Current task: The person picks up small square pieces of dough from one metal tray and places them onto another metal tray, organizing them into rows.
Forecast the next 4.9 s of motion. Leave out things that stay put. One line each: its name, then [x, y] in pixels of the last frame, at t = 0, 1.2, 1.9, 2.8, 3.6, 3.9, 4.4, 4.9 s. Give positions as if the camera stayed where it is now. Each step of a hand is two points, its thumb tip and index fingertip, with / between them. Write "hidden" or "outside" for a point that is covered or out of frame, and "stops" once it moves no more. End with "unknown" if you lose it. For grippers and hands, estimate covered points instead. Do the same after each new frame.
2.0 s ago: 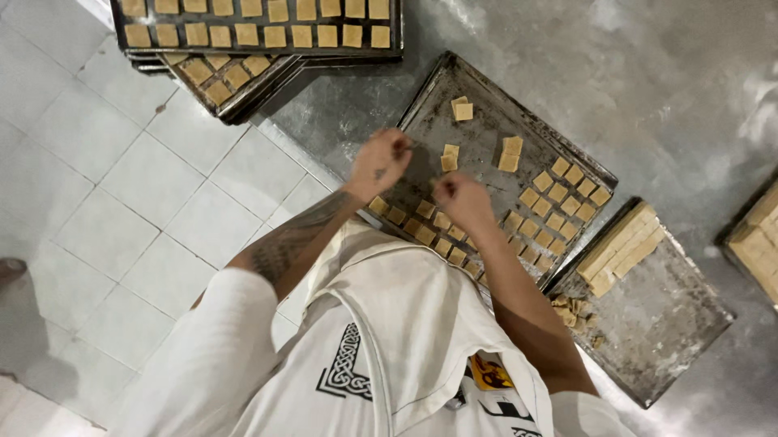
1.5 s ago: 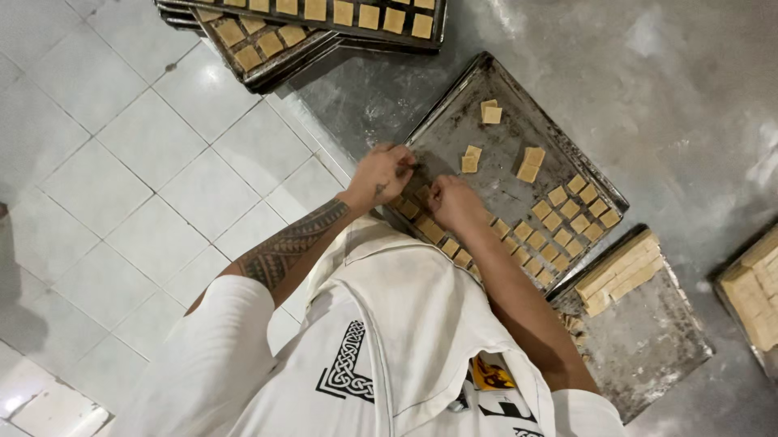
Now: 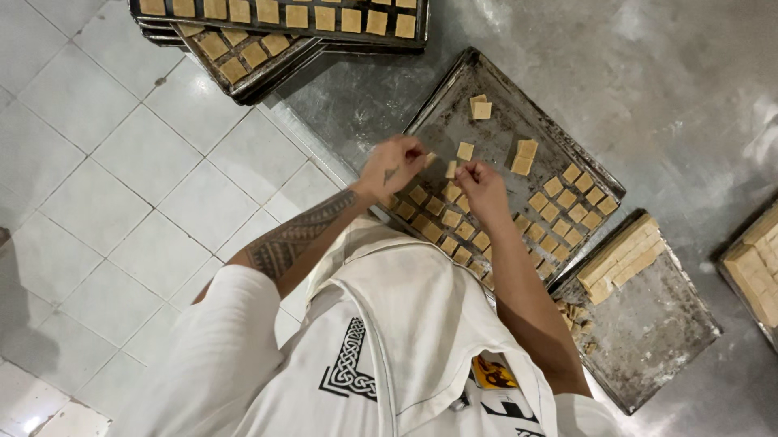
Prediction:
square dough piece: [429, 159] [432, 179] [432, 190] stops
square dough piece: [451, 170] [444, 195] [450, 200] stops
square dough piece: [466, 151] [466, 151] [456, 161] [416, 178] stops
square dough piece: [481, 110] [481, 110] [481, 110] [481, 110] [466, 143] [382, 179] [366, 190] [371, 194]
left hand: [428, 163]/[424, 161] [410, 197]/[419, 185] [413, 177]/[417, 157] [392, 177]/[393, 163] [406, 170]/[405, 157] [365, 161]/[362, 149] [366, 198]/[367, 187] [367, 198]/[371, 183]
right hand: [458, 169]/[458, 174] [436, 212]/[445, 200] [460, 164]/[464, 156] [440, 159]/[448, 149] [468, 142]/[475, 139] [388, 178]/[391, 169] [391, 173]/[396, 166] [474, 138]/[482, 123]

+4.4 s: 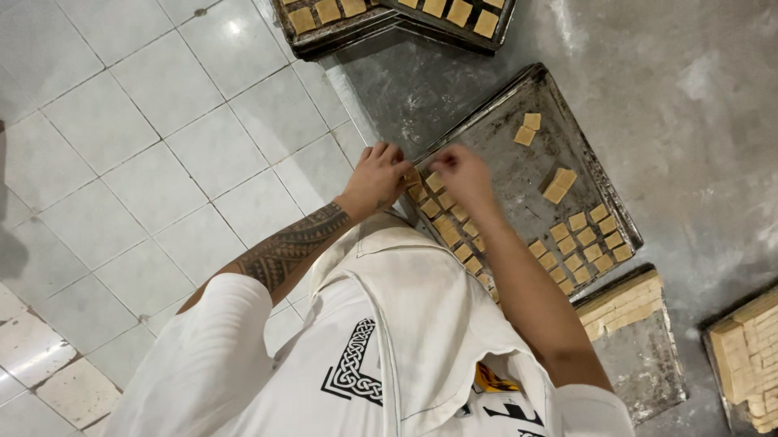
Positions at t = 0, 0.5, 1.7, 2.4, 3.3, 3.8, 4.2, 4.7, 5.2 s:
square dough piece: [524, 136] [526, 140] [410, 139] [425, 169] [425, 168] hidden hidden hidden hidden
square dough piece: hidden hidden [444, 161] [461, 147] [476, 145] stops
square dough piece: [532, 121] [532, 121] [532, 121] [532, 121] [532, 121] [525, 138] [589, 228] [554, 215] [547, 219]
left hand: [404, 184]/[408, 174] [406, 185]/[414, 171] [410, 139]/[406, 146] [426, 159]/[424, 152] [417, 172]/[419, 158] [447, 159]/[459, 145] [459, 167]/[480, 146] [513, 195]/[526, 183] [519, 180]/[527, 168]
right hand: [435, 165]/[442, 159] [528, 152]/[541, 139] [445, 161]/[451, 161] [468, 144]/[469, 138] [469, 152]/[483, 142] [528, 137]/[538, 130] [577, 226]/[584, 223] [535, 214]/[547, 205] [542, 192]/[545, 174]

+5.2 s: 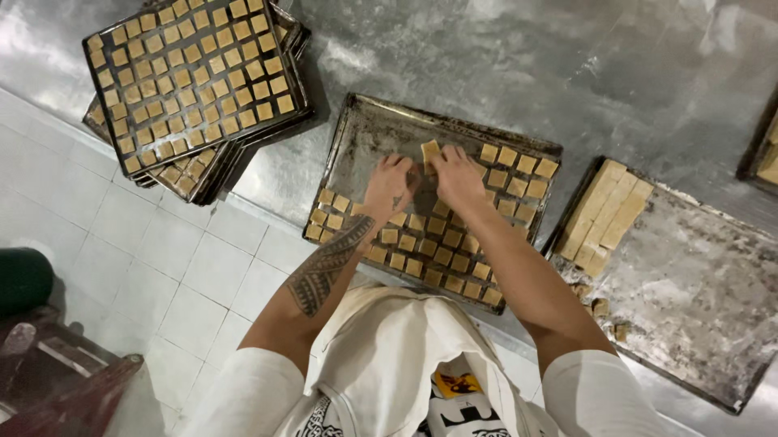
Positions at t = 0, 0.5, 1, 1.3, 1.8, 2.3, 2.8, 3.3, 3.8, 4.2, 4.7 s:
square dough piece: [432, 153] [456, 151] [458, 181] [452, 186] [424, 190] [409, 193] hidden hidden hidden hidden hidden
square dough piece: hidden hidden [432, 155] [426, 152] [398, 199] [387, 188] hidden hidden hidden hidden hidden
square dough piece: hidden hidden hidden hidden hidden hidden [411, 152] [375, 174] [351, 182] [351, 188] hidden
square dough piece: hidden hidden hidden hidden hidden hidden [421, 164] [411, 168] [372, 190] [370, 194] hidden
left hand: [408, 185]/[408, 171] [426, 181]/[420, 176] [428, 175]/[428, 171] [423, 158]/[418, 158] [395, 192]/[391, 192] [371, 194]/[386, 175] [402, 161]/[410, 144] [376, 169]/[367, 171] [346, 184]/[342, 171] [347, 191]/[340, 185] [414, 158]/[419, 152]
right hand: [443, 176]/[434, 162] [464, 149]/[464, 149] [465, 176]/[467, 181] [461, 181]/[459, 186] [429, 186]/[431, 184] [413, 204]/[416, 184] [436, 181]/[431, 161] [410, 170]/[415, 168] [380, 201]/[377, 181] [375, 196]/[386, 180] [438, 182]/[441, 174]

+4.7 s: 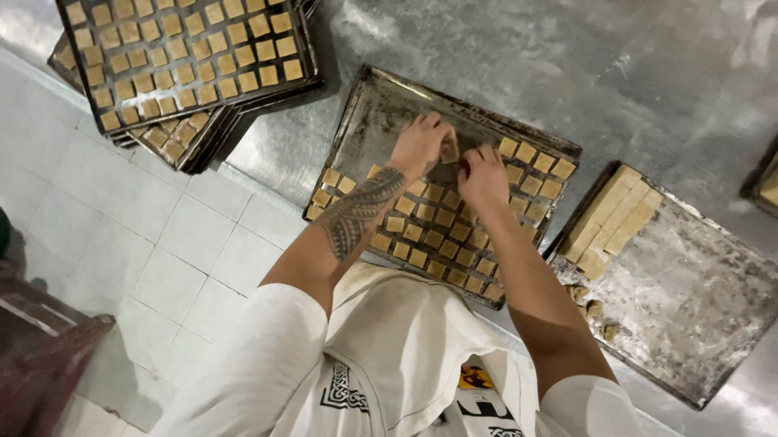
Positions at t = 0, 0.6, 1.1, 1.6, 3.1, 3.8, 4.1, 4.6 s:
short strip of dough squares: [450, 146] [450, 150] [446, 158] [443, 167] stops
square dough piece: hidden [445, 146] [386, 149] [347, 154] hidden hidden hidden hidden
square dough piece: hidden [453, 156] [426, 137] [375, 153] hidden hidden hidden hidden
left hand: [437, 141]/[443, 135] [437, 142]/[442, 132] [377, 149]/[378, 160] [338, 158]/[339, 160] [400, 178]/[399, 162] [386, 184]/[402, 161] [379, 187]/[383, 172] [426, 187]/[428, 184]
right hand: [463, 167]/[466, 158] [464, 154]/[467, 150] [424, 133]/[427, 128] [381, 155]/[389, 153] [475, 202]/[485, 197] [415, 203]/[421, 184] [406, 207]/[407, 193] [487, 200]/[492, 201]

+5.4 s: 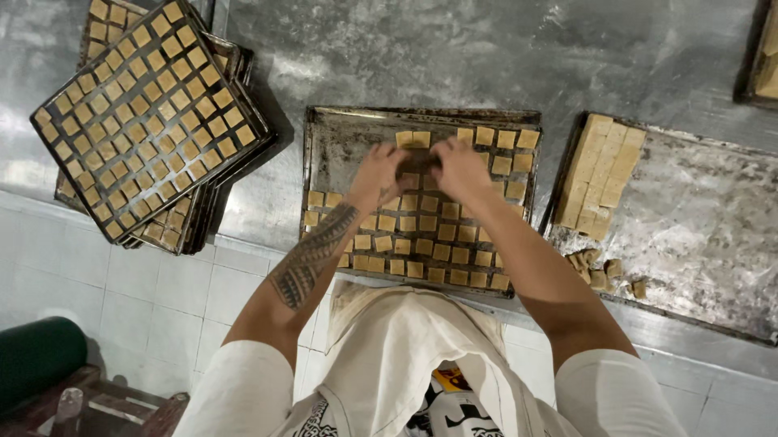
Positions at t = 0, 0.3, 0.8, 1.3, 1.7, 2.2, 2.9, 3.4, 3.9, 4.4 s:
square dough piece: [405, 140] [400, 136] [375, 172] [380, 173] [414, 178] stops
square dough piece: [421, 140] [420, 136] [406, 167] [395, 175] [436, 180] stops
small stack of dough squares: hidden hidden hidden hidden hidden [603, 216] [599, 220] [599, 222] [630, 217] [451, 135]
left hand: [410, 179]/[406, 154] [393, 139]/[396, 123] [374, 169]/[368, 165] [364, 174]/[379, 152] [376, 186]/[368, 161] [412, 217]/[408, 200] [551, 278]/[547, 261] [574, 283]/[569, 268] [519, 268]/[514, 257] [396, 236]/[394, 232]
right hand: [438, 173]/[437, 154] [433, 144]/[425, 127] [407, 163]/[409, 156] [409, 179]/[399, 156] [554, 194]/[564, 185] [634, 236]/[647, 231] [600, 219]/[602, 221] [599, 219]/[606, 219] [628, 219]/[640, 220] [451, 135]/[462, 122]

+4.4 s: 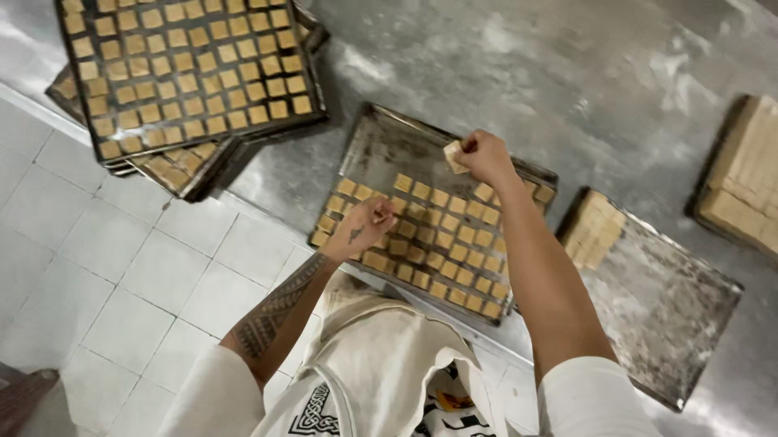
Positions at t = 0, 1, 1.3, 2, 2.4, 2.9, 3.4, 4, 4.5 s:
small stack of dough squares: [456, 157] [422, 154] [421, 156] [420, 158] [417, 156] [412, 157] [418, 149] stops
square dough piece: hidden hidden hidden hidden [405, 148] [388, 140] [366, 170] hidden hidden
square dough piece: hidden hidden hidden hidden hidden [422, 159] [384, 181] [401, 189] [401, 189]
left hand: [393, 218]/[390, 215] [409, 156]/[413, 145] [403, 156]/[409, 154] [415, 151]/[408, 149] [407, 143]/[399, 146] [388, 140]/[380, 141] [362, 177]/[368, 157] [387, 167]/[385, 152] [404, 152]/[402, 148]
right hand: [456, 156]/[466, 150] [434, 162]/[436, 150] [433, 162]/[435, 154] [434, 154]/[437, 148] [437, 153]/[442, 151] [419, 157]/[426, 155] [387, 183]/[389, 170] [433, 156]/[436, 144] [437, 164]/[442, 154]

